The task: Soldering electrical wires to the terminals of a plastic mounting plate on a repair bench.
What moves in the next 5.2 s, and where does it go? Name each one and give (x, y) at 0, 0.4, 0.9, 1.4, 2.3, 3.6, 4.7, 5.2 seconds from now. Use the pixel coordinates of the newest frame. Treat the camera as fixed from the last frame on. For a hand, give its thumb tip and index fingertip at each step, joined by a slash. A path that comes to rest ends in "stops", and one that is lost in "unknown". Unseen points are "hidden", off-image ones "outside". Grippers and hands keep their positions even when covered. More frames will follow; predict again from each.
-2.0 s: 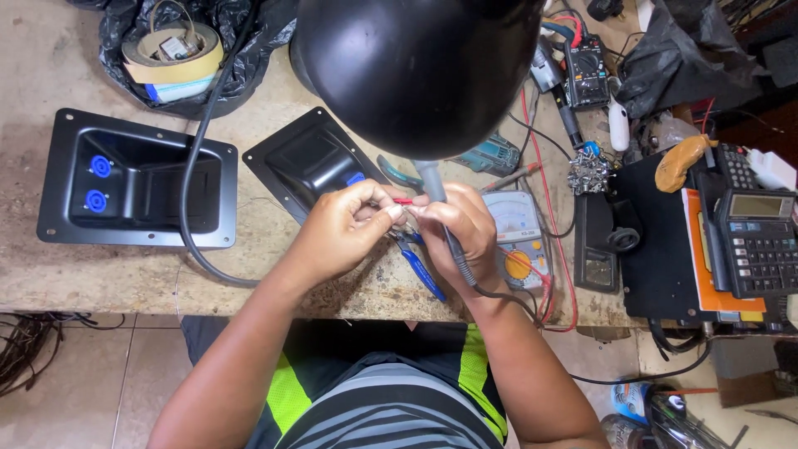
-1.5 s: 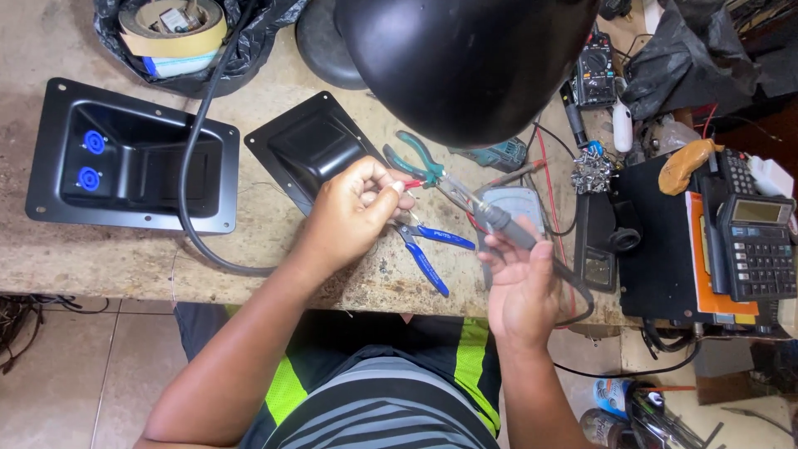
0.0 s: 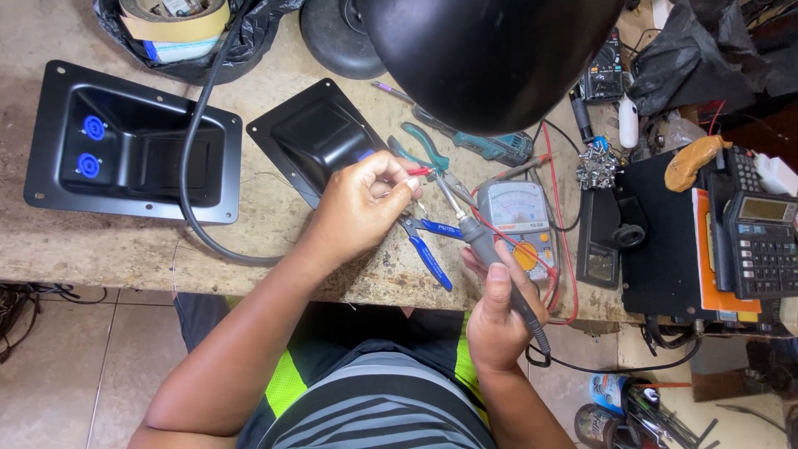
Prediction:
grey soldering iron: (484, 247) (483, 247) (484, 247) (481, 246) (479, 250) (479, 250) (493, 244) (503, 243)
right hand: (496, 268)/(496, 243) (495, 269)/(495, 244) (498, 270)/(497, 246) (492, 271)/(495, 247) (488, 275)/(493, 252) (490, 275)/(494, 254) (510, 258)/(505, 240) (522, 254)/(515, 236)

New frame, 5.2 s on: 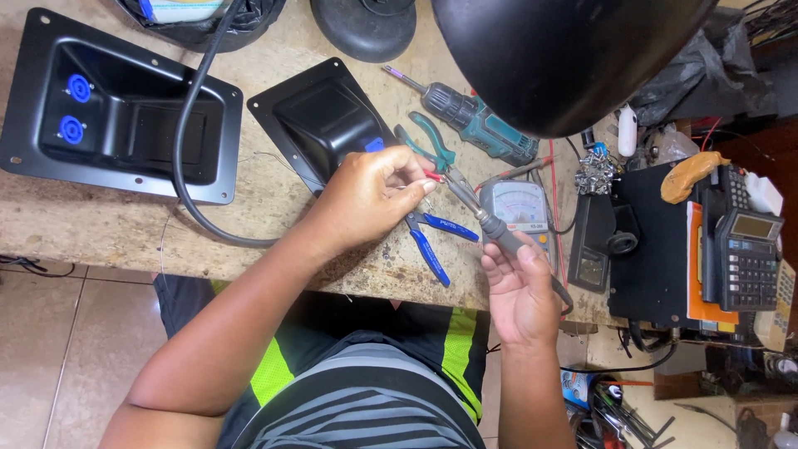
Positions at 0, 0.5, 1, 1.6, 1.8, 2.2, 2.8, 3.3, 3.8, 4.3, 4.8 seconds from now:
grey soldering iron: (505, 241) (524, 232) (532, 225) (543, 221) stops
thin solder wire: (279, 160) (301, 174) stops
left hand: (425, 184)/(424, 186) (430, 189)/(427, 190) (430, 190)/(427, 192) (431, 192)/(427, 192) (432, 191)/(427, 190) (432, 191)/(427, 190) (435, 189)/(429, 188) (435, 189)/(428, 186) (443, 193)/(431, 190) stops
right hand: (524, 253)/(517, 234) (544, 247)/(539, 226) (552, 235)/(544, 216) (555, 235)/(556, 210) (556, 232)/(558, 207) (555, 230)/(557, 206) (556, 232)/(558, 206) (552, 232)/(557, 208) stops

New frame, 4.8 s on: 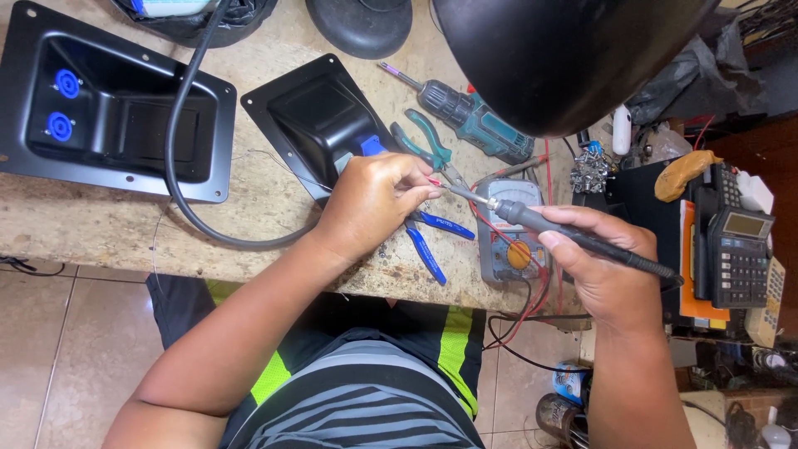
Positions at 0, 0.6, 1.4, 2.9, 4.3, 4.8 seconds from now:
grey soldering iron: (536, 221) (534, 221) (479, 202) (502, 234) stops
left hand: (437, 195)/(429, 189) (436, 195)/(428, 186) (437, 202)/(426, 197) (413, 146)/(410, 154) (425, 159)/(419, 164) (425, 161)/(419, 164)
right hand: (545, 238)/(546, 210) (542, 238)/(543, 210) (441, 219)/(446, 223) (539, 262)/(523, 235) (529, 265)/(515, 236) (532, 264)/(516, 237)

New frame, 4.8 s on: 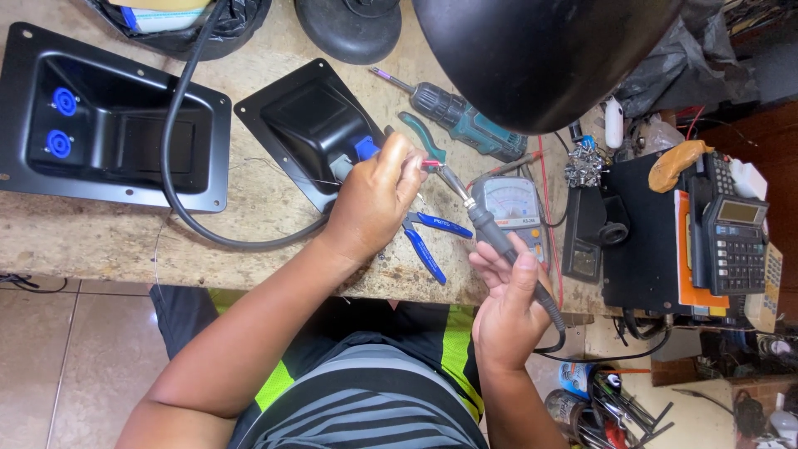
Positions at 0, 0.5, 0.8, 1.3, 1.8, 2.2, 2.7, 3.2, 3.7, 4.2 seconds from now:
grey soldering iron: (494, 234) (595, 368) (567, 324) (508, 232) (506, 227) (506, 228) (542, 210) (541, 198) stops
black cable with red and white wires: (175, 205) (386, 272) (380, 232) (204, 189) stops
thin solder wire: (294, 175) (305, 173) (311, 172) (321, 171) (315, 163) stops
left hand: (418, 162)/(413, 165) (556, 294)/(547, 289) (557, 266)/(547, 261) (437, 161)/(437, 158) (437, 159)/(427, 160) (436, 157)/(427, 158) (435, 162)/(430, 163) (438, 162)/(430, 165) (439, 164)/(431, 167) (444, 165)/(434, 167)
right hand: (529, 259)/(512, 233) (535, 266)/(519, 266) unknown

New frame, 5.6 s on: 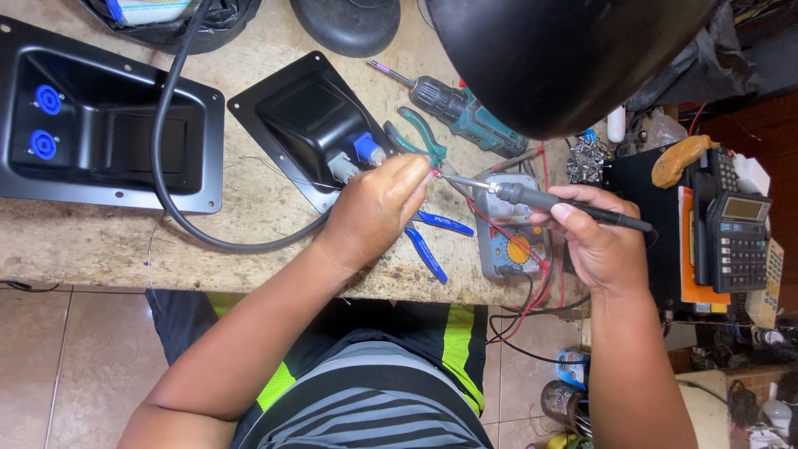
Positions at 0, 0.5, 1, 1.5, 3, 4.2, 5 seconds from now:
grey soldering iron: (534, 198) (535, 197) (673, 252) (692, 285) (652, 249) stops
black cable with red and white wires: (166, 202) (168, 200) (175, 180) (210, 212) (204, 171) (221, 203) (221, 203)
thin solder wire: (294, 177) (296, 176) hidden hidden (325, 171) hidden hidden
left hand: (429, 181)/(428, 170) (429, 180)/(430, 171) (429, 178)/(429, 167) (430, 174)/(422, 175) (443, 171)/(436, 176) (413, 287)/(414, 273) (336, 187)/(355, 155)
right hand: (552, 210)/(552, 187) (554, 209)/(555, 188) (695, 288)/(694, 266) (686, 294)/(693, 288) (500, 279)/(507, 271) (449, 255)/(449, 255) (448, 259)/(448, 258)

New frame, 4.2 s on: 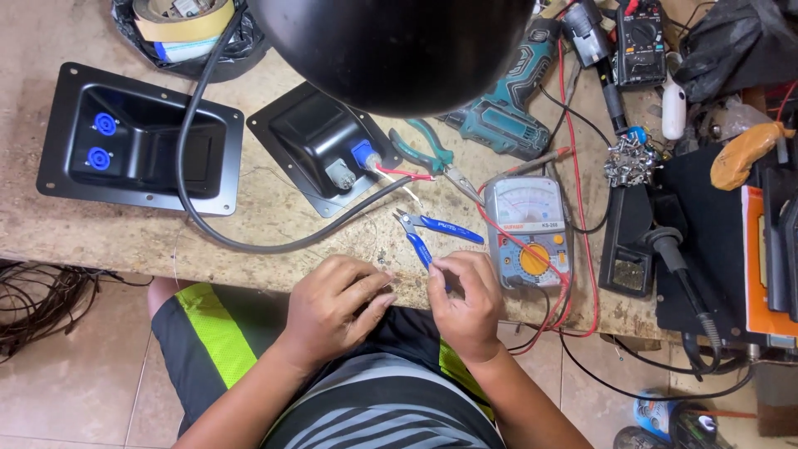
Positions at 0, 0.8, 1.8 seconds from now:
left hand: (388, 293)/(391, 279) (322, 194)/(341, 163) (382, 213)/(381, 188)
right hand: (435, 264)/(433, 263) (435, 267)/(433, 266) (438, 249)/(437, 236)

